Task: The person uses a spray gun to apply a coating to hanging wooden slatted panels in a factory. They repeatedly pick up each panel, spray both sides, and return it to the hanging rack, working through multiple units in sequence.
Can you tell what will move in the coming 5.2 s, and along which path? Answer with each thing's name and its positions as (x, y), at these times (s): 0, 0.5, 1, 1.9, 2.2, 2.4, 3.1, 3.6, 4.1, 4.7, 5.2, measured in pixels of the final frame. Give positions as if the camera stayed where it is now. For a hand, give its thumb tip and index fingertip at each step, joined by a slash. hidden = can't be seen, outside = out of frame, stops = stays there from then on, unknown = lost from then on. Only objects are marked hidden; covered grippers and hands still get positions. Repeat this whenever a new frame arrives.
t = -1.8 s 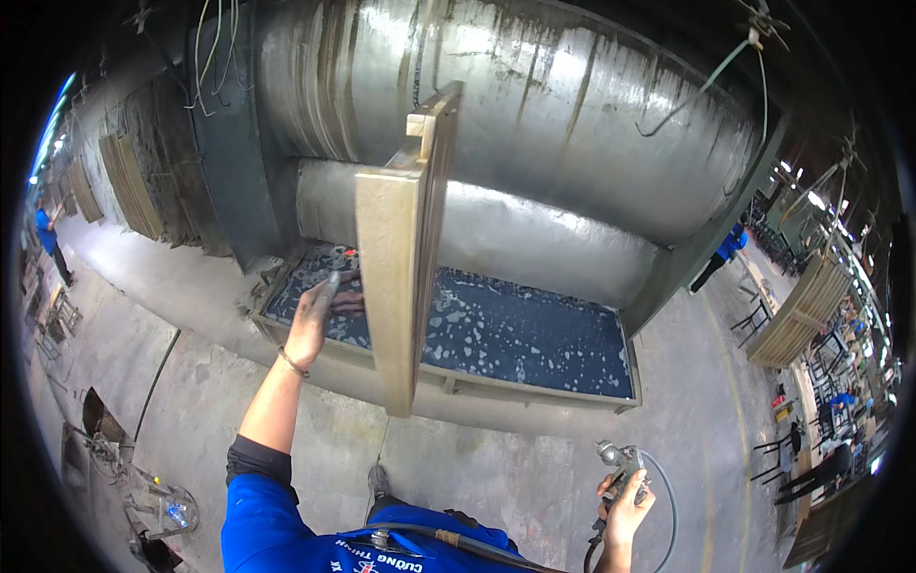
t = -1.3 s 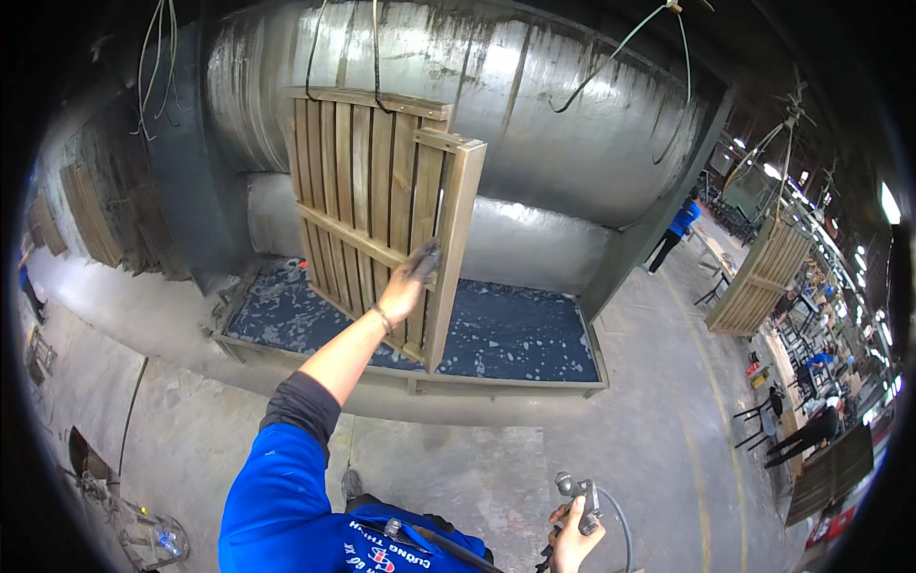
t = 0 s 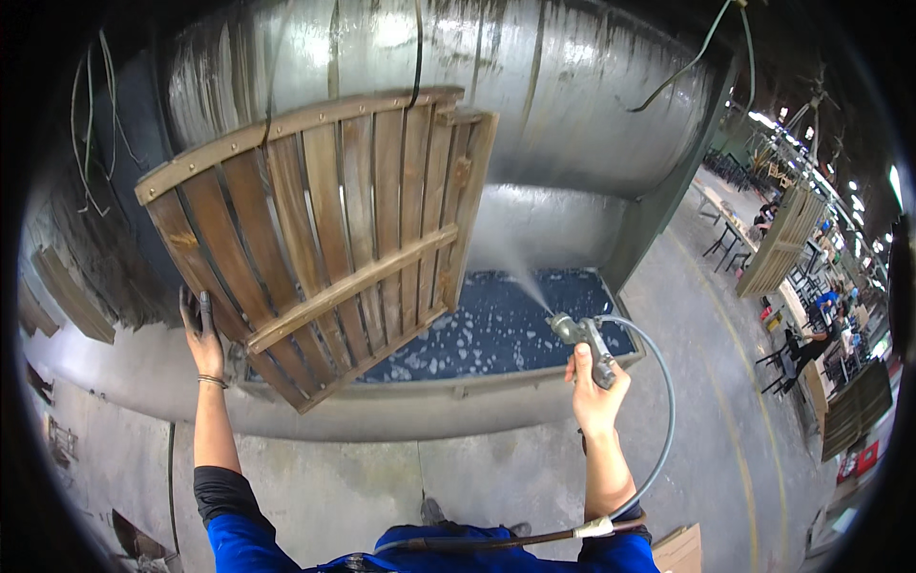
wooden slatted panel: (332, 244) (321, 248) (326, 250) (324, 250) (329, 241) (327, 243) (324, 248) (322, 248) (313, 256) (306, 254) (303, 240)
metal spray gun with hose: (584, 341) (475, 367) (499, 311) (560, 287) (532, 350) (539, 357) (508, 380) (477, 390) (423, 416) (370, 365) (419, 294)
left hand: (201, 295)/(181, 291) (210, 318)/(222, 314) (224, 318)/(233, 313) (215, 306)/(221, 301) (209, 301)/(212, 298) (205, 296)/(202, 300) (198, 303)/(199, 302) (195, 307)/(198, 306) (190, 314)/(202, 309) (168, 322)/(201, 318) (167, 308)/(195, 302)
right hand: (579, 345)/(573, 349) (459, 372)/(486, 364) (472, 315)/(510, 281) (552, 284)/(547, 310) (537, 338)/(524, 368) (554, 352)/(535, 380) (522, 373)/(506, 401) (484, 383)/(479, 412) (423, 412)/(430, 438) (396, 407)/(381, 343) (440, 341)/(433, 283)

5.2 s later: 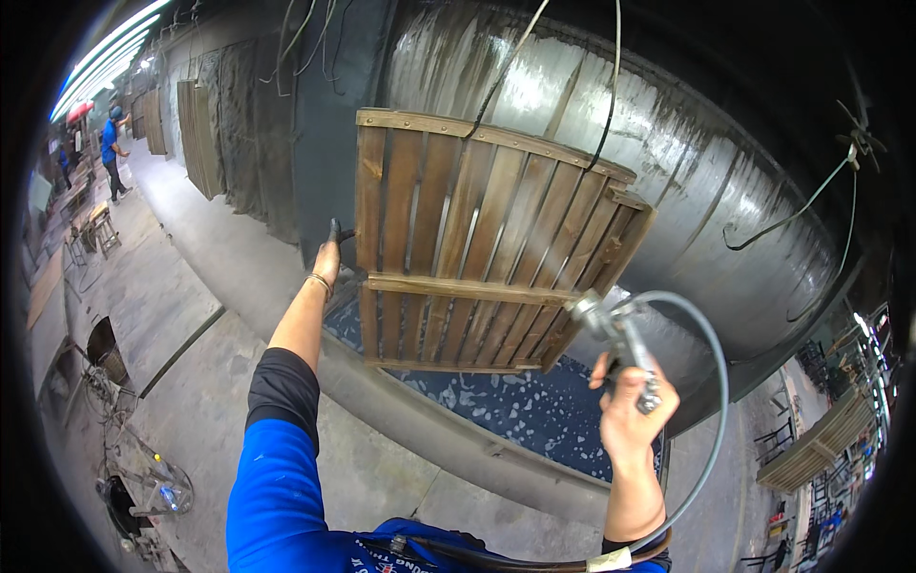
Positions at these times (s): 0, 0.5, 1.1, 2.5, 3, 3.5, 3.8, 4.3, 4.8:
wooden slatted panel: (484, 246) (469, 228) (452, 249) stops
metal spray gun with hose: (615, 332) (630, 306) (619, 332) (554, 485) (496, 519) (495, 534) (533, 567) outside outside
left hand: (334, 218)/(355, 231) (331, 221)/(336, 224) (343, 528)/(330, 530) (329, 542)/(323, 546) (372, 439)/(380, 439) (423, 425)/(410, 442) (493, 465)/(482, 477) (578, 534)/(577, 536) (518, 522)/(519, 528)
right hand: (625, 365)/(617, 331) (623, 336)/(628, 306) (594, 357)/(625, 318) (559, 485)/(546, 500) (503, 521)/(492, 528) (500, 541)/(496, 528) outside/(531, 567) outside outside

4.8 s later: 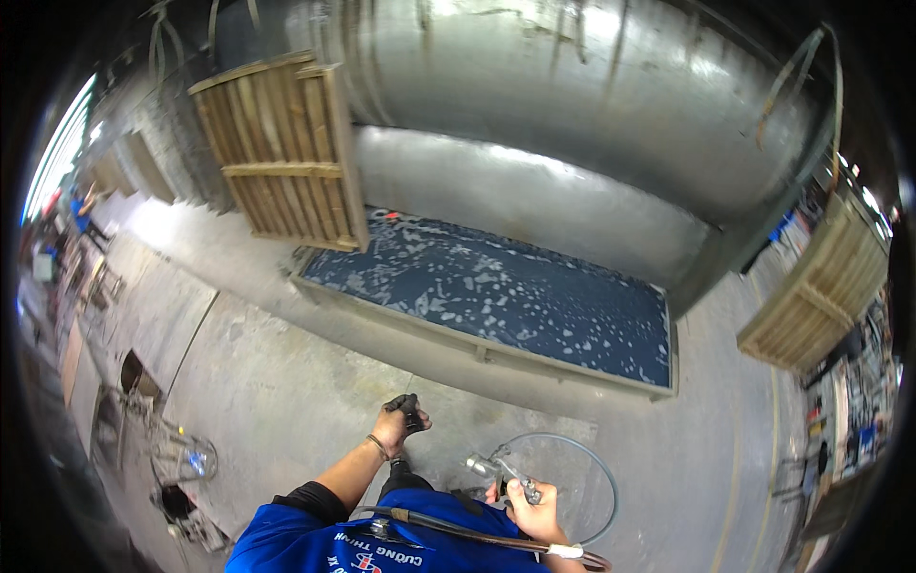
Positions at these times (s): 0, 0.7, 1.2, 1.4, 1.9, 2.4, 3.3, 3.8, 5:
metal spray gun with hose: (504, 473) (421, 428) (371, 401) (358, 417) (341, 439) (313, 483) (328, 489) (328, 489) hidden
left hand: (413, 395)/(419, 405) (378, 376)/(386, 390) (376, 393)/(388, 424) (374, 389)/(384, 411) (351, 456)/(353, 455) (336, 484)/(330, 484) (395, 518)/(389, 512) (412, 510)/(406, 501) (241, 478)/(244, 476)
right hand: (507, 480)/(493, 489) (432, 431)/(421, 447) (358, 398)/(360, 412) (337, 404)/(342, 416) (399, 425)/(405, 436) (503, 436)/(509, 445) (541, 447)/(542, 453) (563, 465)/(558, 475) (391, 374)/(399, 379)

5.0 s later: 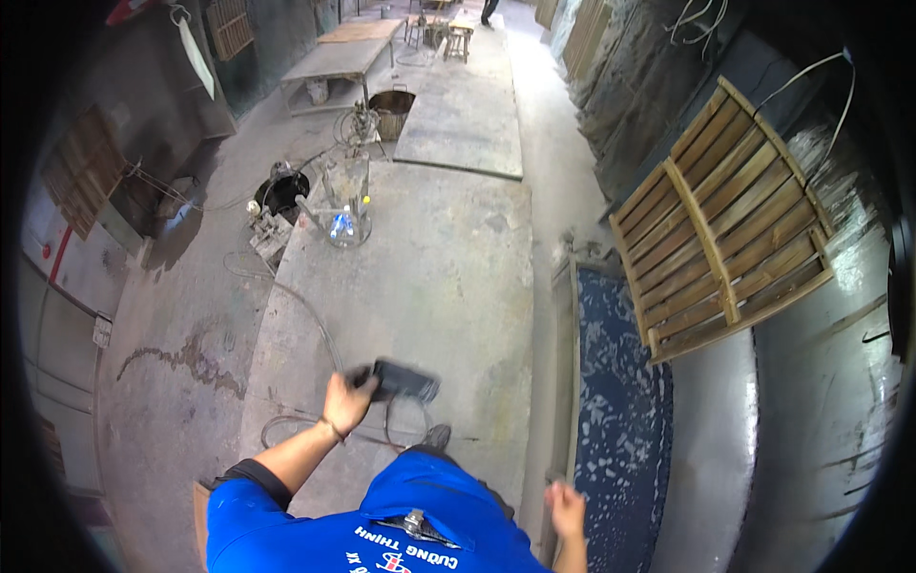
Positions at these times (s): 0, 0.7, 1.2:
black phone: (404, 381) (532, 345) (618, 306)
left hand: (375, 380)/(378, 375) (499, 330)/(509, 322) (608, 313)/(599, 283)
right hand: (556, 486)/(550, 489) (544, 371)/(557, 333) (632, 324)/(635, 293)

